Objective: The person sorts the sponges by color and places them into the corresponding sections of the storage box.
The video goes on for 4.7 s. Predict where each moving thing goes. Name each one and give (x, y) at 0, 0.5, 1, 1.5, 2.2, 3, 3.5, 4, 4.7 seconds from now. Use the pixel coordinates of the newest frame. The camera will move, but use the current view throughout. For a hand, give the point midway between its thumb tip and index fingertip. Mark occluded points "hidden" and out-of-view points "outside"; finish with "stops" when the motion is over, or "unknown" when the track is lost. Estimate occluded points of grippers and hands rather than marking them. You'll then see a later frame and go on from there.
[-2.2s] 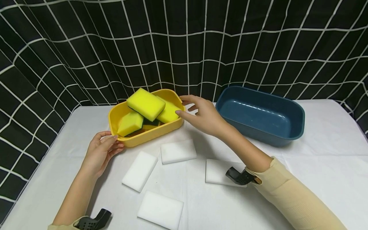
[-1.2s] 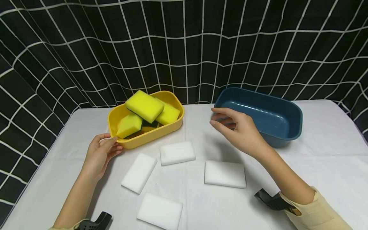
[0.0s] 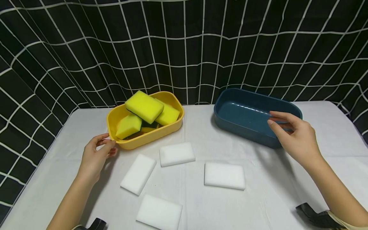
white sponge: (138, 174) (138, 174) (138, 174) (138, 174) (138, 174) (141, 174) (143, 173) (145, 168) (167, 152)
left hand: (127, 135) (131, 141) (136, 149) (144, 153) (155, 158) (159, 162) (160, 161) (161, 156) (180, 143)
right hand: (270, 117) (288, 115) (293, 121) (295, 125) (295, 125) (294, 125) (296, 126) stops

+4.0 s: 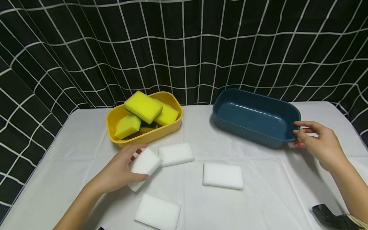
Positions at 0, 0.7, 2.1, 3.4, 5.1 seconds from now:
white sponge: (144, 168) (166, 152) (209, 125) (234, 105) (235, 114)
left hand: (160, 156) (179, 143) (217, 119) (237, 104) (244, 98)

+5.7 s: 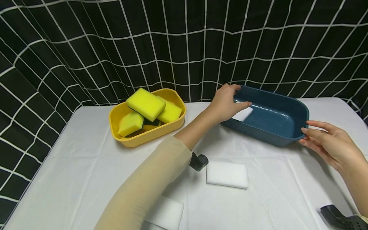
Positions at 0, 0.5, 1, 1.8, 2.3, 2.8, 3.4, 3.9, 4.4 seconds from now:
white sponge: (227, 174) (227, 174) (227, 174) (227, 174) (227, 174) (228, 174) (233, 168) (240, 156) (250, 143)
left hand: (248, 97) (249, 106) (242, 122) (234, 149) (233, 161) (231, 168) (235, 162) (242, 152) (250, 141)

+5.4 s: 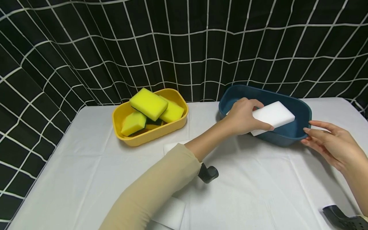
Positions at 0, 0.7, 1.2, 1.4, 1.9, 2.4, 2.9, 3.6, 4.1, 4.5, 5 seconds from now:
white sponge: (271, 118) (275, 109) (275, 108) (277, 108) (268, 121) stops
left hand: (267, 117) (272, 110) (274, 110) (275, 110) (275, 107) (269, 109) (265, 111) (255, 127) (237, 144) (222, 158) (203, 176)

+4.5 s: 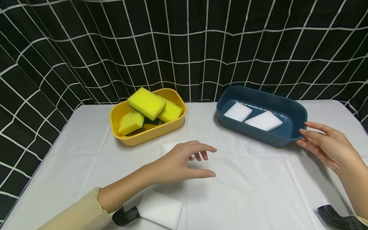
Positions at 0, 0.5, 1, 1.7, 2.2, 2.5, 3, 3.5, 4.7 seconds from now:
white sponge: (160, 210) (160, 210) (160, 210) (165, 212) (166, 208) (167, 201) (172, 195) (183, 185) (218, 152)
left hand: (219, 158) (201, 176) (190, 192) (183, 204) (183, 201) (185, 195) (189, 189) (198, 179) (230, 147)

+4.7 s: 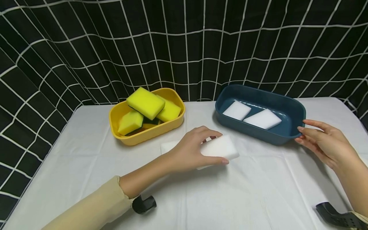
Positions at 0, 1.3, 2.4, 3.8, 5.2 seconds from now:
white sponge: (216, 151) (241, 112) (244, 95) (241, 108) (241, 108)
left hand: (228, 145) (248, 111) (250, 95) (243, 95) (225, 107)

